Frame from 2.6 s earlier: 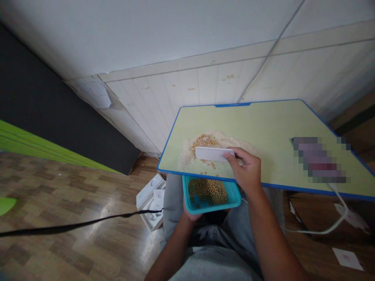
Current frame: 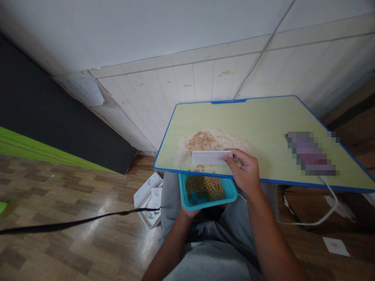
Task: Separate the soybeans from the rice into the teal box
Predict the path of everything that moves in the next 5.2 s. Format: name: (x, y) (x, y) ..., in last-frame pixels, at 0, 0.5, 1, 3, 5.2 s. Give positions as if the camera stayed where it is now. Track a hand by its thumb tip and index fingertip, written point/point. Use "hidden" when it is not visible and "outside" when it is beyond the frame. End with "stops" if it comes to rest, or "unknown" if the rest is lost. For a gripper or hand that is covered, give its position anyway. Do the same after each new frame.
white rectangular card scraper: (212, 158) (210, 160) (210, 163) (211, 165) (227, 166)
right hand: (222, 156)/(220, 155) (220, 157)/(219, 157) (220, 158)/(218, 157) (221, 162)/(220, 162) (238, 165)/(237, 165)

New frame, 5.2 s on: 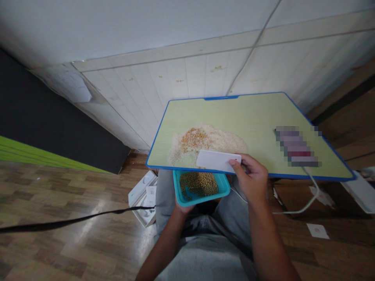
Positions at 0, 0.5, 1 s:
white rectangular card scraper: (219, 161) (225, 158) (196, 168)
right hand: (229, 160)/(228, 160) (236, 159)/(236, 158) (205, 171)/(209, 177)

